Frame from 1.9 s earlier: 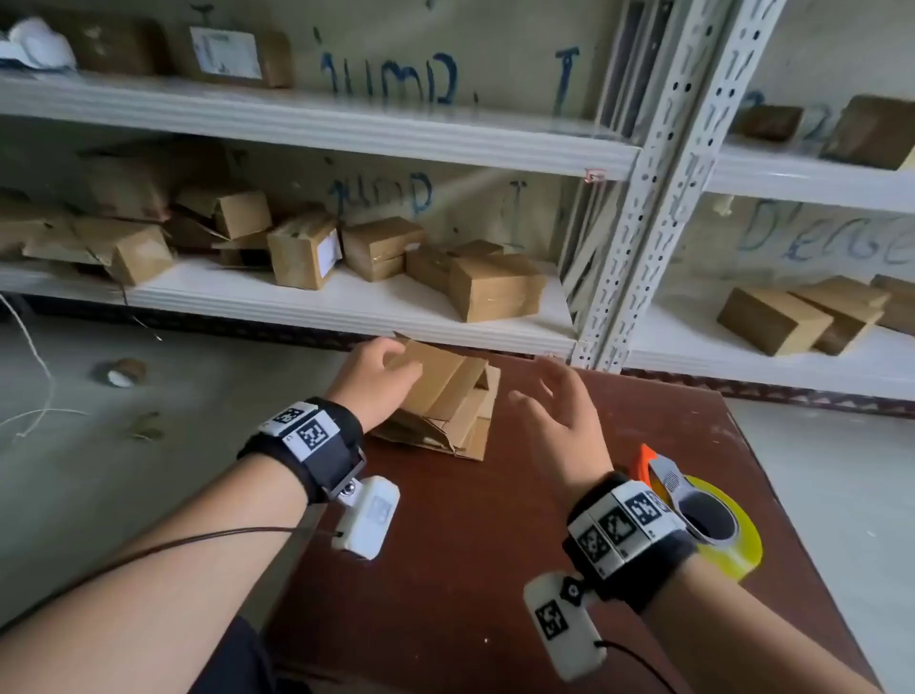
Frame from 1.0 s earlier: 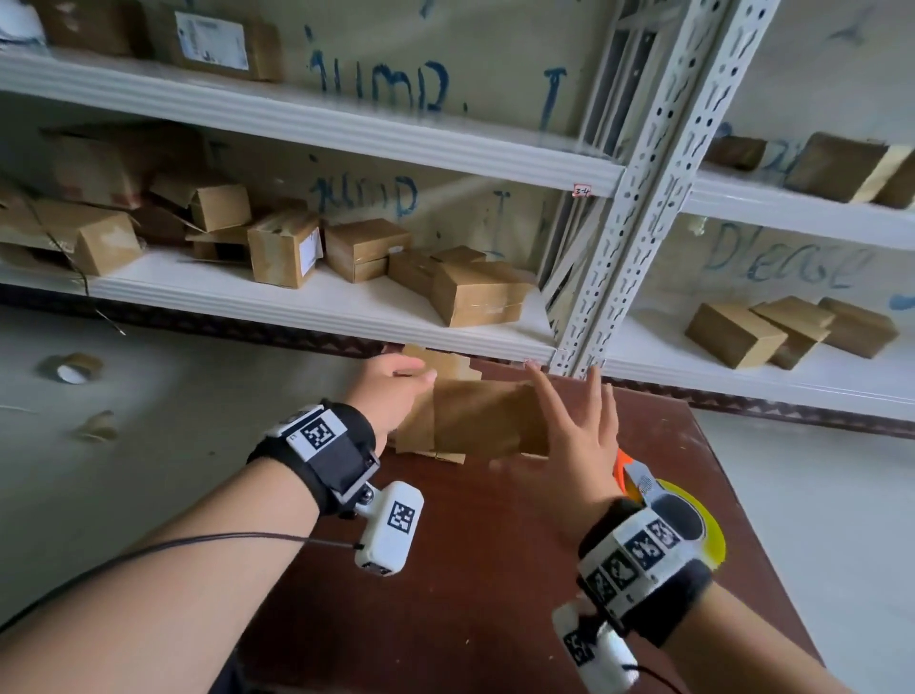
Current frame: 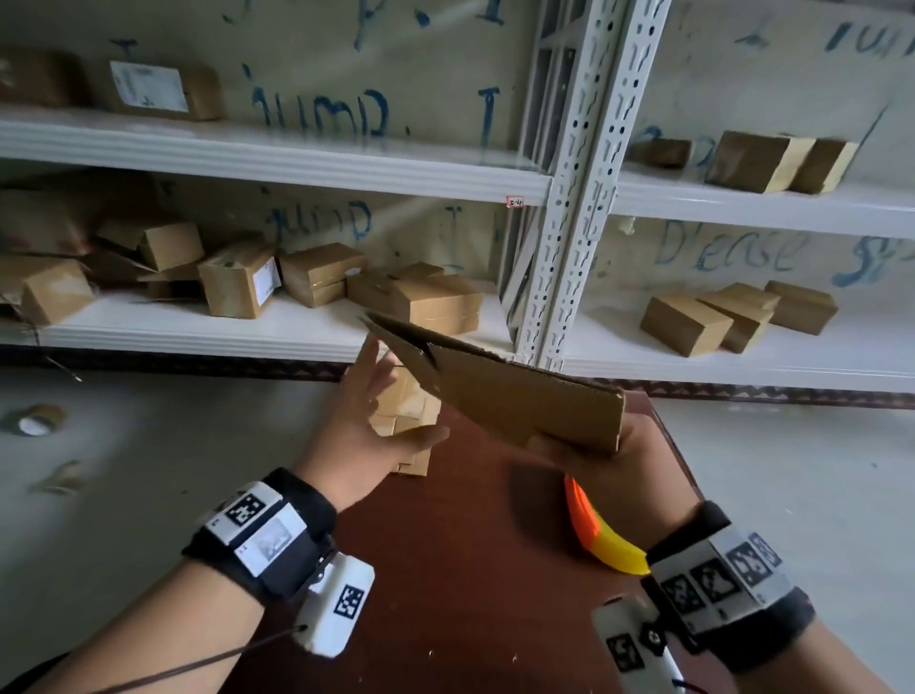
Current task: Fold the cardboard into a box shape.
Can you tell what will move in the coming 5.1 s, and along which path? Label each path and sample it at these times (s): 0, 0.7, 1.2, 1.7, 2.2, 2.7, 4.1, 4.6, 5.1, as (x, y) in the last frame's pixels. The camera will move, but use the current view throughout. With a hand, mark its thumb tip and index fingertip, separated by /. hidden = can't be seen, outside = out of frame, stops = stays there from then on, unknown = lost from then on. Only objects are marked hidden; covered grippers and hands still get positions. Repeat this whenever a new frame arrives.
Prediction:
small brown cardboard box: (503, 389) (478, 421) (473, 421) (475, 425) (476, 424) (476, 426) (471, 438) (460, 434) (477, 395)
left hand: (448, 437)/(386, 332) (429, 422)/(430, 399) (429, 422)/(426, 404) (426, 420)/(424, 409) (427, 429)/(424, 412) (432, 428)/(427, 412) (412, 423)/(427, 398) (394, 376)/(415, 372) (403, 400)/(402, 362)
right hand: (538, 447)/(534, 420) (529, 443)/(531, 420) (524, 444)/(527, 423) (528, 445)/(529, 428) (526, 445)/(525, 427) (519, 449)/(522, 432) (539, 455)/(528, 401) (527, 447)/(525, 383) (512, 453)/(535, 392)

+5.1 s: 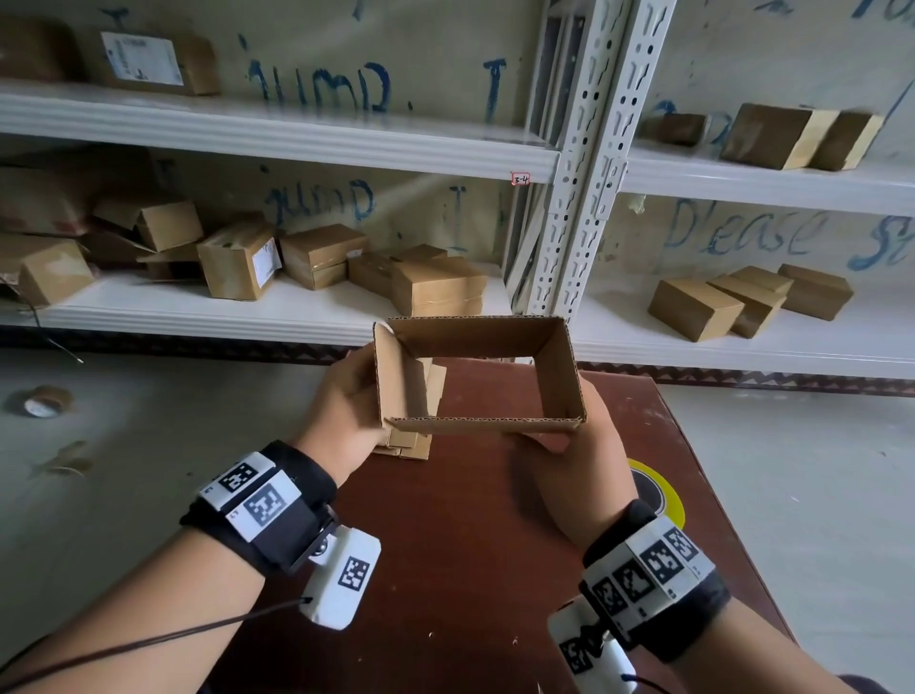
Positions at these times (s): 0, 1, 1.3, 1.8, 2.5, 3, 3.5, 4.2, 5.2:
small brown cardboard box: (479, 376) (484, 400) (473, 391) (491, 394) (490, 407) (470, 405) (483, 406) (491, 418) (494, 429)
left hand: (402, 381)/(400, 342) (377, 344)/(412, 342) (376, 343)/(408, 335) (401, 344)/(441, 348) (410, 361)/(448, 360) (383, 339)/(418, 339) (414, 359)/(448, 361) (439, 386)/(452, 383) (478, 421)/(461, 388)
right hand: (514, 437)/(539, 374) (494, 458)/(565, 353) (570, 395)/(553, 373) (591, 378)/(554, 347) (573, 395)/(560, 349) (538, 424)/(536, 360) (538, 420)/(541, 350) (550, 424)/(533, 376) (606, 384)/(541, 370)

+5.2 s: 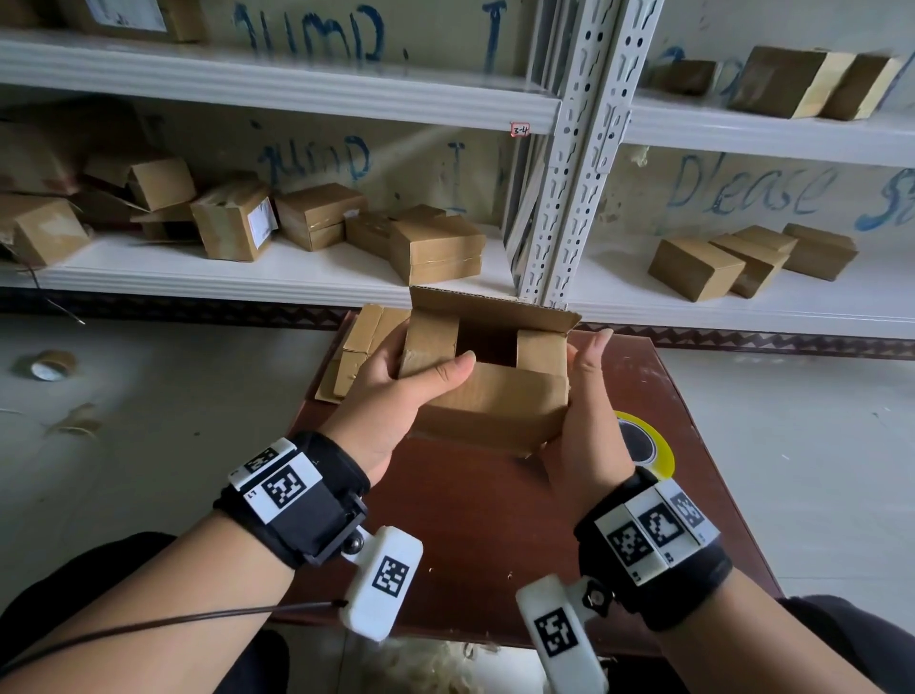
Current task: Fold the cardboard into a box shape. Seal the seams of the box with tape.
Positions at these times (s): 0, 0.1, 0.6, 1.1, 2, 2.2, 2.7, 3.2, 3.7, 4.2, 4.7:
small brown cardboard box: (489, 372) (491, 376) (485, 382) (464, 388) (479, 456) (474, 464) (472, 475) (477, 476) (460, 433) (457, 433) (463, 419)
orange tape dispenser with yellow roll: (639, 446) (639, 446) (639, 446) (639, 446) (639, 446) (639, 446) (639, 446) (639, 446) (605, 435) (586, 438) (580, 481)
left hand: (473, 364)/(458, 334) (475, 368)/(458, 327) (457, 334)/(431, 314) (438, 316)/(439, 328) (455, 392)/(459, 420) (450, 394)/(449, 419) (459, 412)/(420, 412) (475, 454)/(487, 445) (483, 459)/(485, 414) (492, 467)/(484, 414) (506, 422)/(492, 397)
right hand: (598, 323)/(537, 318) (600, 321)/(532, 323) (550, 359)/(527, 364) (528, 357)/(514, 335) (528, 395)/(523, 391) (517, 397)/(514, 396) (512, 416)/(518, 416) (502, 417)/(520, 431) (533, 445)/(589, 425) (583, 423)/(605, 406) (582, 391)/(573, 401)

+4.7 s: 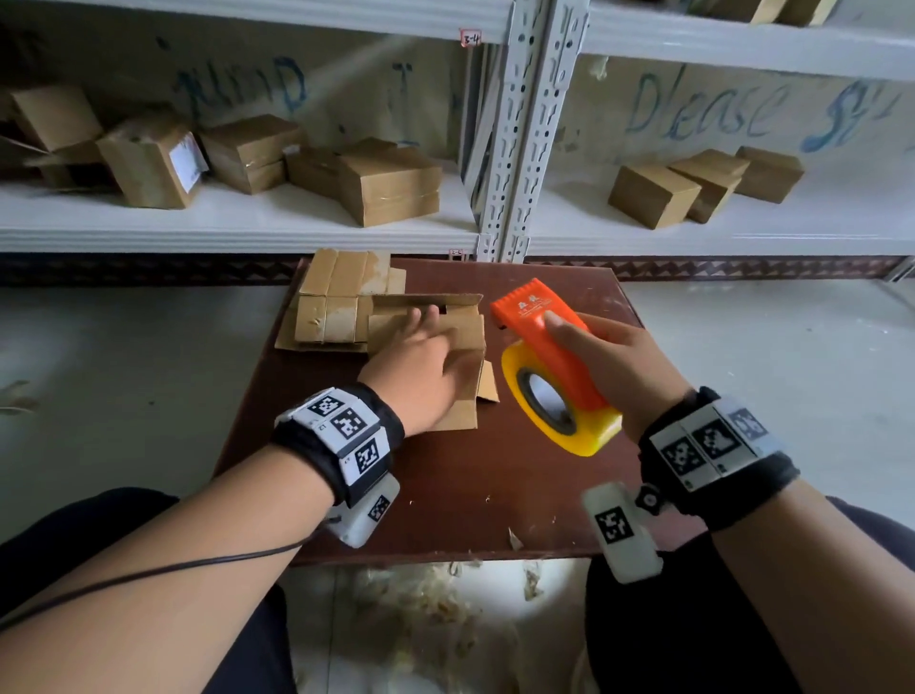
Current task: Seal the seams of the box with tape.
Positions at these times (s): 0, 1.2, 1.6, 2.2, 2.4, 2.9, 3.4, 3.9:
orange tape dispenser with yellow roll: (558, 368) (505, 386) (472, 401) (459, 418) (466, 414) (516, 415) (491, 410) (497, 413)
left hand: (475, 352)/(460, 331) (452, 320)/(457, 334) (415, 362)/(426, 348) (391, 365)/(407, 365) (407, 347)/(408, 356) (314, 295)/(327, 318) (443, 346)/(454, 384) (435, 353)/(443, 361)
right hand: (550, 312)/(542, 324) (483, 346)/(484, 331) (453, 367)/(455, 351) (447, 399)/(444, 364) (459, 401)/(454, 361) (519, 406)/(517, 368) (504, 419)/(498, 366) (494, 410)/(490, 365)

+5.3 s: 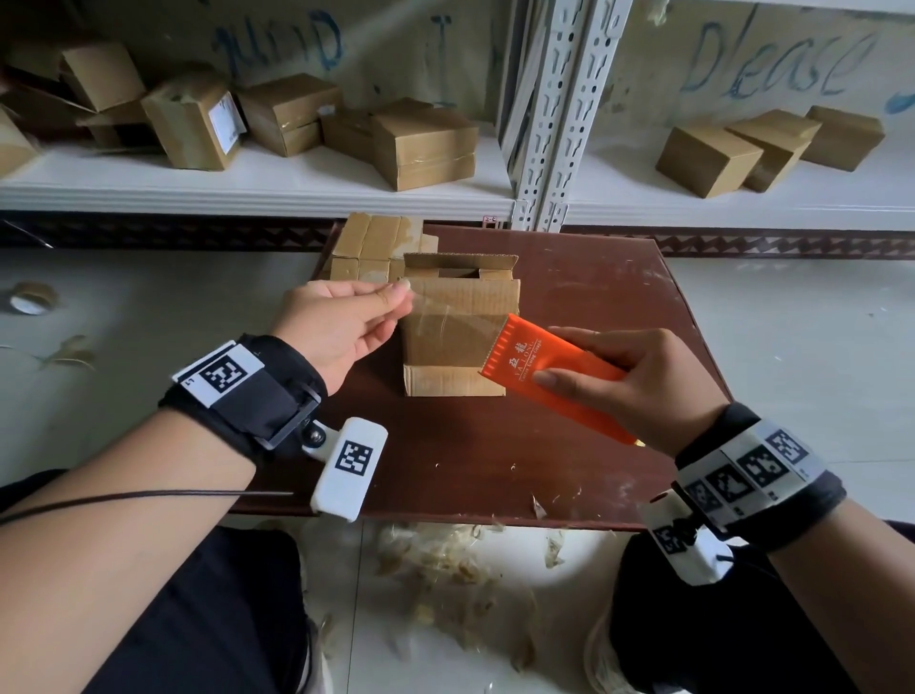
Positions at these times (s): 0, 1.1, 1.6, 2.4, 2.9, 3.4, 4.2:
orange tape dispenser with yellow roll: (558, 378) (562, 380) (610, 380) (606, 379) (593, 365) (639, 366) (639, 366)
strip of clear tape: (455, 318) (444, 315) (416, 304) (448, 296) (545, 354) (497, 313) (473, 297)
left hand: (405, 289)/(397, 290) (392, 289)/(391, 290) (291, 234)/(293, 237) (352, 232)/(351, 231) (520, 346)/(522, 354) (486, 296)/(481, 300) (398, 192)/(406, 195)
right hand: (545, 378)/(545, 333) (544, 381)/(541, 331) (587, 378)/(580, 333) (578, 368)/(588, 349) (571, 354)/(587, 330) (539, 300)/(533, 322) (517, 377)/(530, 386)

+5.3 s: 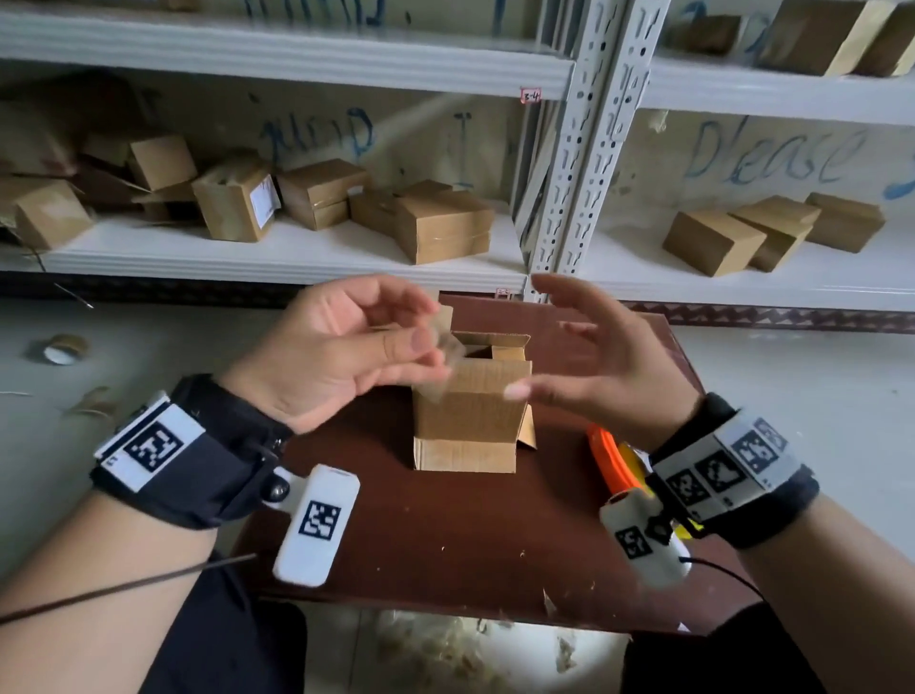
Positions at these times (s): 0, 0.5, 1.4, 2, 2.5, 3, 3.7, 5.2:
small brown cardboard box: (470, 403) (470, 403) (470, 403) (470, 403) (493, 427) (520, 464) (508, 479) (499, 480)
strip of clear tape: (443, 355) (456, 356) (482, 316) (548, 318) (548, 360) (522, 384) (475, 384) (474, 395)
left hand: (431, 349)/(434, 316) (390, 305)/(383, 277) (355, 306)/(340, 278) (413, 289)/(425, 302) (470, 362)/(442, 353) (489, 395)/(428, 364) (497, 410)/(426, 368) (373, 402)/(376, 402)
right hand: (513, 392)/(530, 285) (473, 452)/(470, 413) (594, 327)/(603, 342) (648, 306)/(663, 321) (633, 335)/(648, 345) (584, 352)/(588, 360) (532, 362)/(541, 373) (540, 397)/(555, 395)

